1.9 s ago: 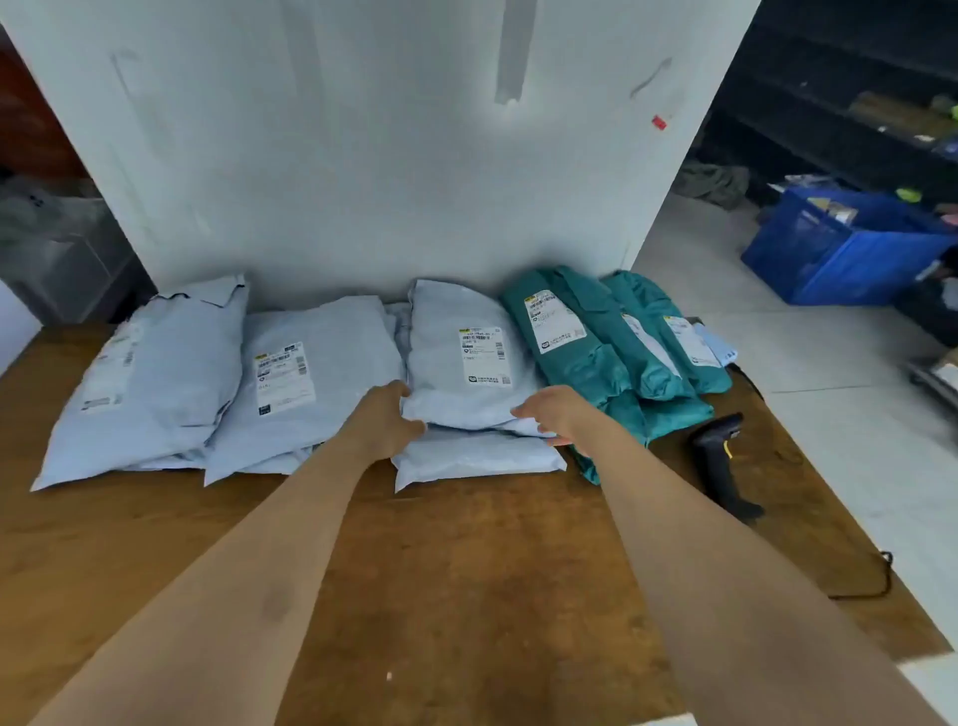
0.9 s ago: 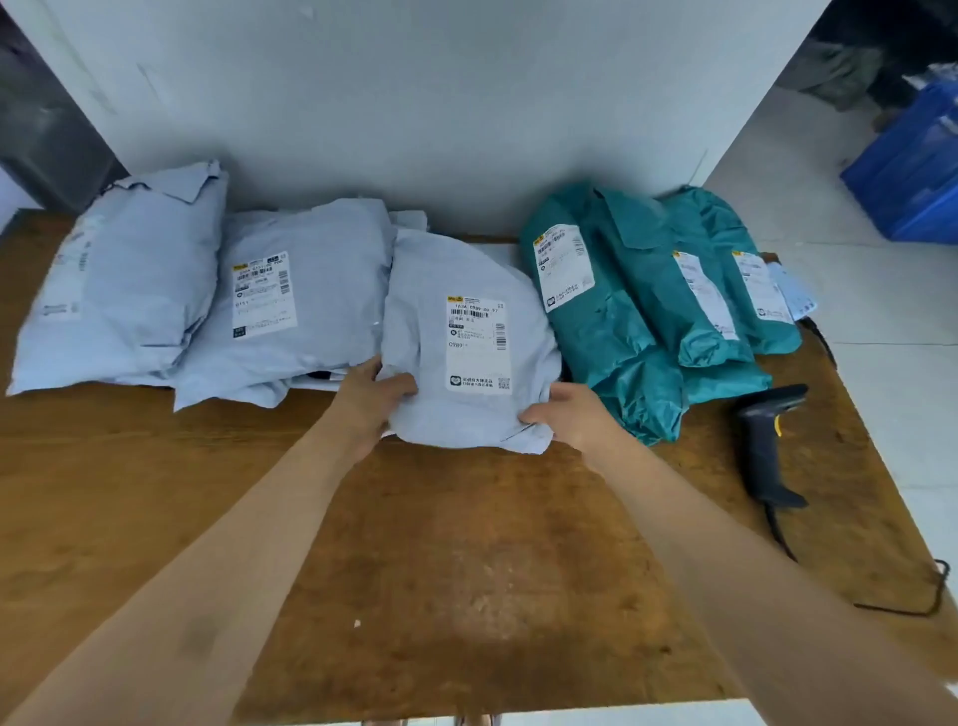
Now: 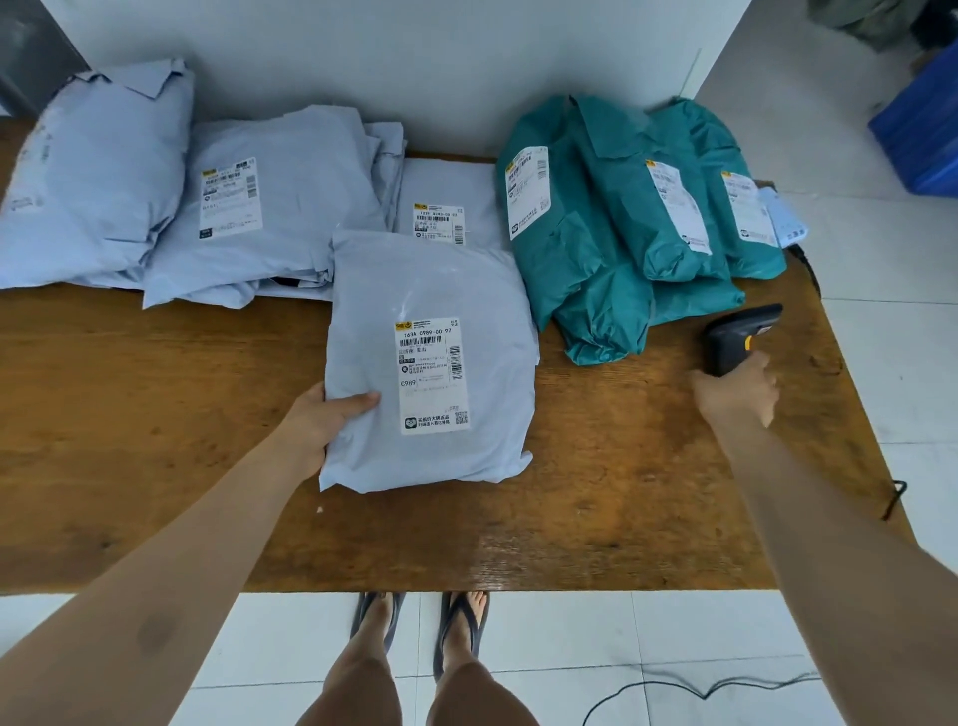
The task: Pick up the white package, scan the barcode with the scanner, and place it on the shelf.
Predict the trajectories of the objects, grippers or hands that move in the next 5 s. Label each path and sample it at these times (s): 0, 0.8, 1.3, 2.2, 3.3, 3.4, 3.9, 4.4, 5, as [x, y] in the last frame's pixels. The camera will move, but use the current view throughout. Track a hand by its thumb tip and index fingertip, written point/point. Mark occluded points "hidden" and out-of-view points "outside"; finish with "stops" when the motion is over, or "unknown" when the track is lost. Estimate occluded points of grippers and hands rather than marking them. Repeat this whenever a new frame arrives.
white plastic mailer package: [431, 362] [432, 361] [433, 373] [430, 379] [433, 376] [428, 373] [420, 375] [535, 285] outside
black barcode scanner: [733, 352] [614, 411] [523, 421] [496, 426] [591, 399] [588, 397] [612, 434] stops
left hand: [385, 393]/[372, 381] [384, 393]/[366, 382] [395, 410]/[376, 398] [403, 421]/[381, 406] [388, 411]/[370, 386] [379, 408]/[364, 382] [384, 386]/[372, 360] [491, 313]/[482, 249] outside
right hand: [695, 376]/[749, 363] [610, 437]/[620, 396] [502, 480]/[490, 438] [473, 474]/[467, 443] [584, 443]/[615, 400] [578, 442]/[610, 405] [465, 353]/[505, 384] [637, 331]/[672, 319] outside

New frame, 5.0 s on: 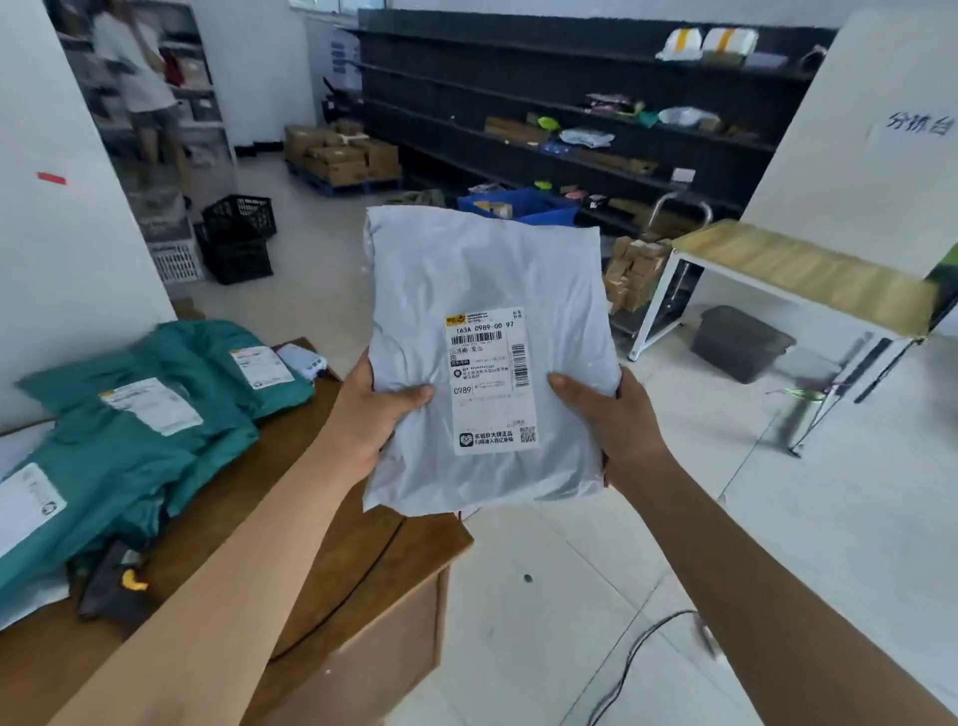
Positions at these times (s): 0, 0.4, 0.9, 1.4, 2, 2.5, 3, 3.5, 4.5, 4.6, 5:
white plastic mailer package: [488, 359] [622, 286] [594, 185] [475, 134] [323, 97] [197, 88] [27, 91] outside [177, 86] [177, 86] hidden
left hand: [443, 393]/[431, 341] [588, 303]/[579, 266] [573, 196]/[567, 169] [465, 145]/[449, 127] [314, 112]/[291, 94] [182, 111]/[159, 99] outside outside [327, 166]/[319, 166] [359, 168]/[354, 170] [532, 195]/[536, 202]
right hand: [555, 374]/[576, 359] [677, 288]/[683, 283] [633, 187]/[640, 183] [496, 133]/[495, 127] [340, 92]/[324, 93] [178, 81]/[165, 83] outside outside [286, 152]/[282, 152] [313, 152]/[311, 152] [477, 184]/[477, 186]

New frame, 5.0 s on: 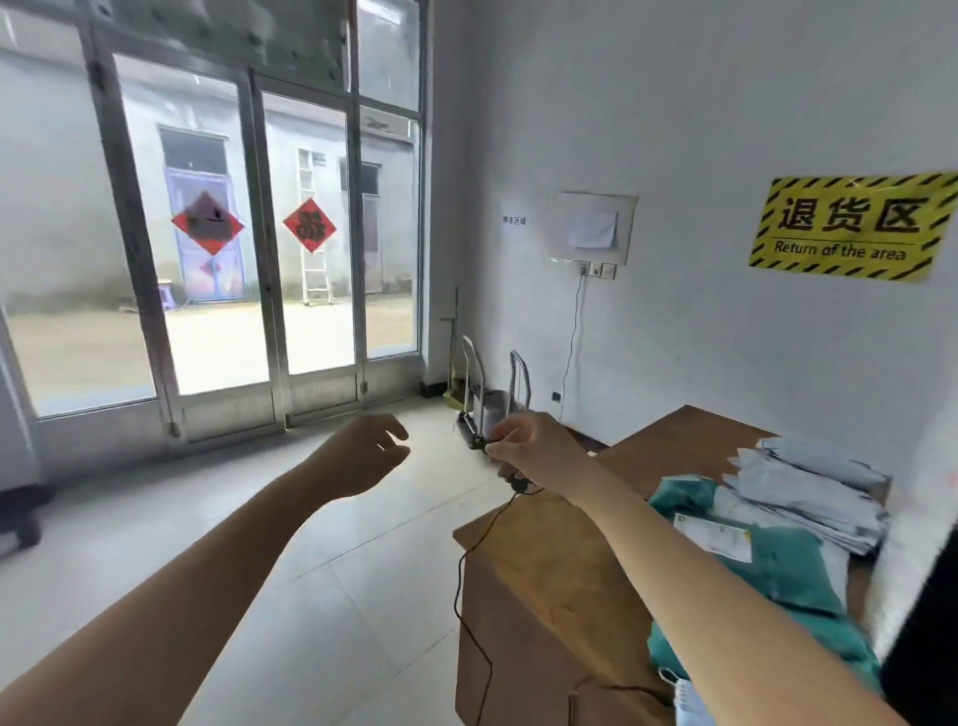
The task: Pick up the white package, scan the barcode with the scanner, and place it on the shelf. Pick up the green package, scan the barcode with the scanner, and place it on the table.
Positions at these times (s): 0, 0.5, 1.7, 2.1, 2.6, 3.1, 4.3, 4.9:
flat white plastic mailer package: hidden hidden [727, 494] [727, 494] [727, 494] [742, 519] [673, 440] [654, 453]
left hand: [402, 443]/[402, 437] [383, 371]/[384, 369] [586, 384]/[594, 389] [639, 417]/[644, 424] [716, 463]/[717, 467] [714, 487]/[723, 496] [669, 424]/[678, 421] [656, 439]/[658, 444]
right hand: [482, 444]/[482, 439] [421, 364]/[422, 362] [612, 391]/[616, 394] [655, 447]/[655, 450] [714, 461]/[717, 461] [737, 474]/[740, 491] [657, 447]/[666, 454] [629, 457]/[638, 467]

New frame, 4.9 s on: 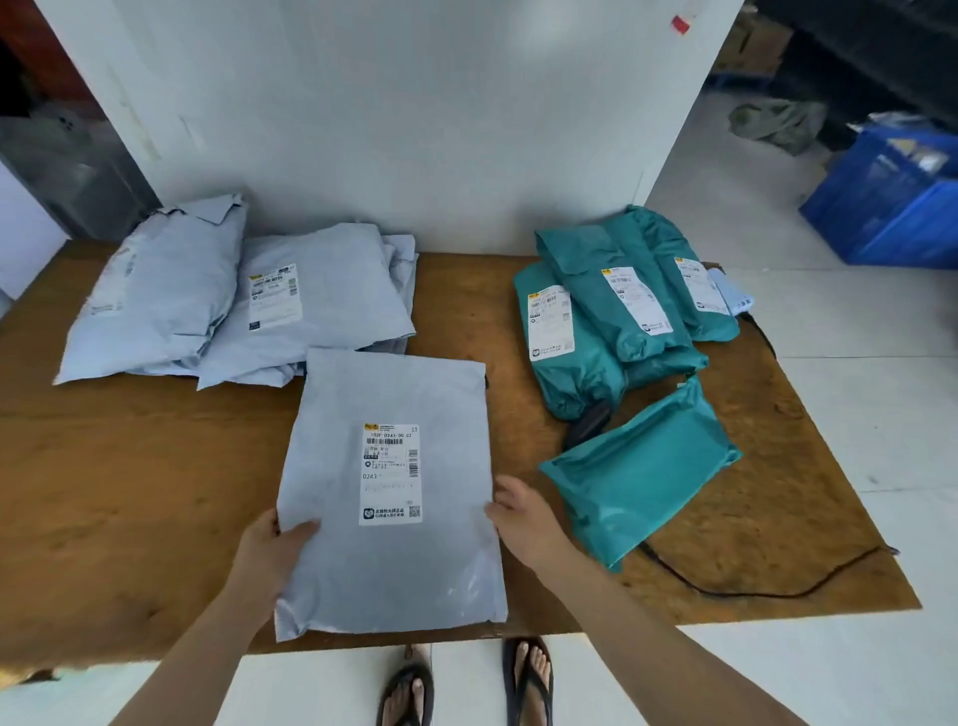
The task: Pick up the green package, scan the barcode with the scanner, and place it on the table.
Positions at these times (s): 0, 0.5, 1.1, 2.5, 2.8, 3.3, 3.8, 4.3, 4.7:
flat white plastic mailer package: [392, 491] [413, 490] [445, 359] [326, 312] stops
black barcode scanner: [588, 424] [588, 424] [588, 424] [588, 424] [587, 451] [647, 503] [573, 498] [566, 492] [578, 503]
long green mailer package: [644, 472] [664, 471] [761, 452] [469, 461] [466, 470] [483, 441] [510, 513] stops
left hand: [317, 519]/[310, 518] [338, 499]/[320, 493] [384, 341]/[386, 320] [451, 516]/[437, 499] [405, 504]/[430, 477] [402, 392]/[434, 409] [442, 412]/[418, 389] [463, 437]/[434, 450] [464, 448]/[449, 435]
right hand: [484, 508]/[480, 486] [629, 549]/[613, 538] [734, 459]/[710, 475] [583, 505]/[597, 453] [581, 482]/[601, 446] [614, 502]/[638, 492] [557, 526]/[549, 493] [550, 513]/[550, 501] [556, 516]/[561, 515]

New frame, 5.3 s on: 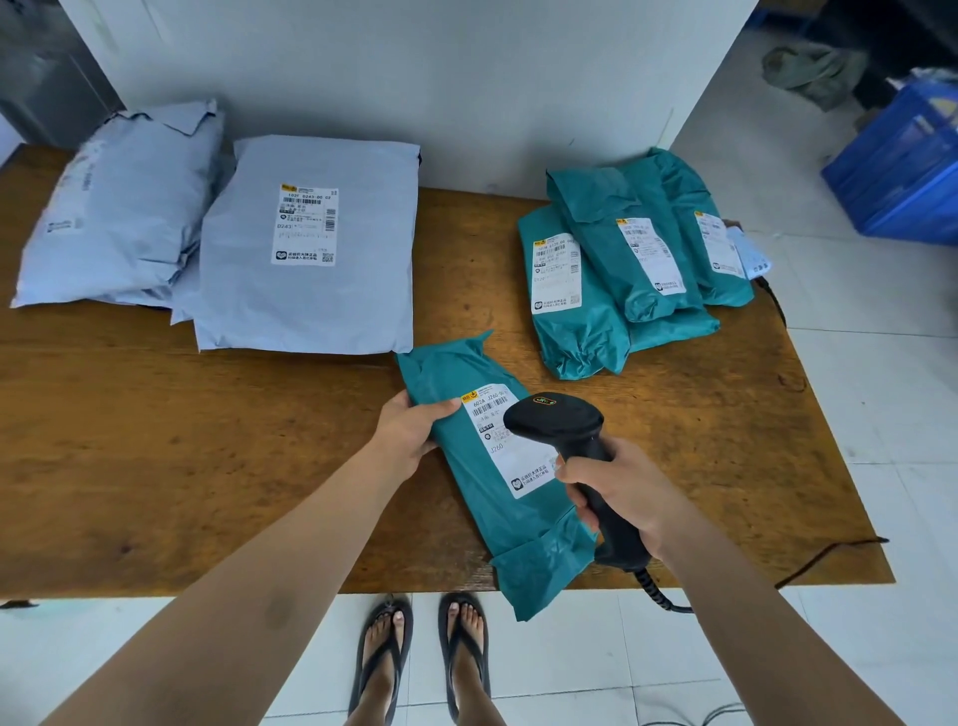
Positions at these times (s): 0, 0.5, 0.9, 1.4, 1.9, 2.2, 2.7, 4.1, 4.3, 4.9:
black barcode scanner: [584, 464] [543, 457] [495, 450] [489, 425] [675, 352] [714, 339] [663, 401] [557, 514] [559, 507] [459, 480]
long green mailer package: [498, 467] [320, 519] [118, 484] [177, 424] stops
crumpled green mailer package: [569, 293] [569, 293] [569, 293] [569, 293] [565, 294] [562, 299] [512, 356] [470, 466] [457, 466] [74, 442]
left hand: [462, 403]/[447, 385] [289, 427]/[290, 417] [95, 382]/[85, 375] [224, 294]/[217, 264] [547, 292]/[537, 284] [584, 284]/[555, 297] [506, 336]/[513, 333] [466, 483]/[463, 489] [438, 478]/[436, 483] outside
right hand: [555, 474]/[562, 474] [518, 467]/[527, 470] [466, 456]/[478, 457] [467, 425]/[480, 432] [644, 351]/[652, 349] [679, 339]/[689, 339] [641, 427]/[640, 405] [523, 498]/[532, 507] [523, 496]/[534, 505] [426, 481]/[449, 506]

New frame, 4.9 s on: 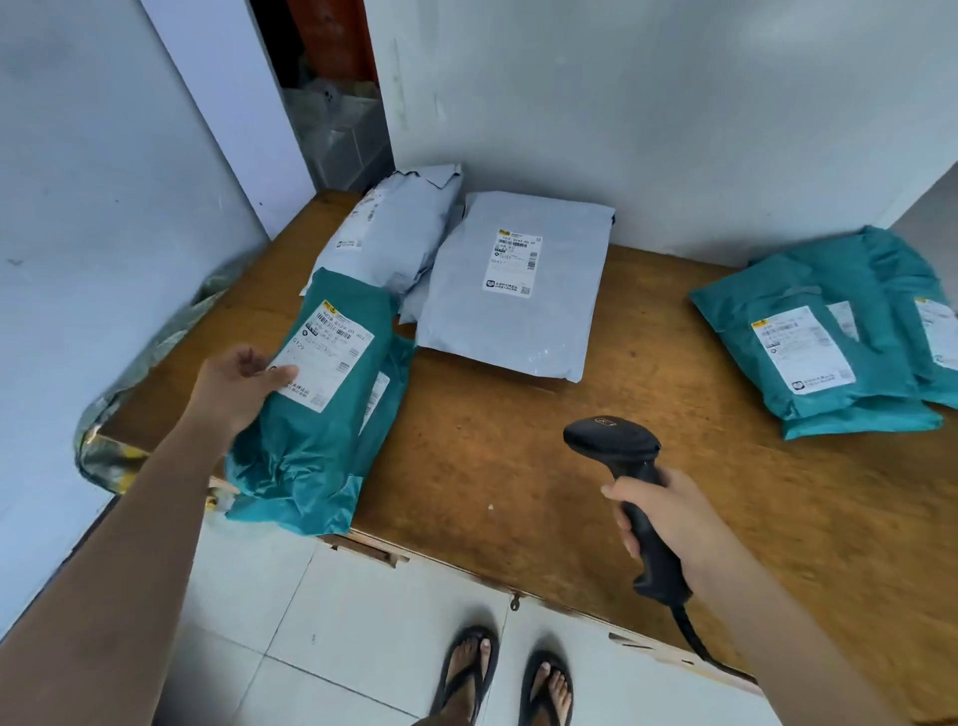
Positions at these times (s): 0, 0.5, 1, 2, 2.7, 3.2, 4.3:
black barcode scanner: [635, 494] [634, 480] [835, 463] [906, 468] [636, 575] [644, 585] [630, 512]
small green mailer package: [790, 340] [790, 340] [790, 340] [709, 406] [582, 496] [582, 498] [311, 366]
left hand: [298, 372]/[277, 378] [299, 339]/[264, 318] [659, 327]/[662, 315] [714, 439]/[701, 421] [540, 534]/[534, 526] [548, 538]/[534, 531] [241, 368]/[184, 340]
right hand: [600, 488]/[623, 514] [602, 473]/[617, 488] [792, 447]/[811, 462] [869, 462]/[884, 465] [606, 560]/[616, 568] [610, 568]/[620, 577] [600, 514]/[609, 516]

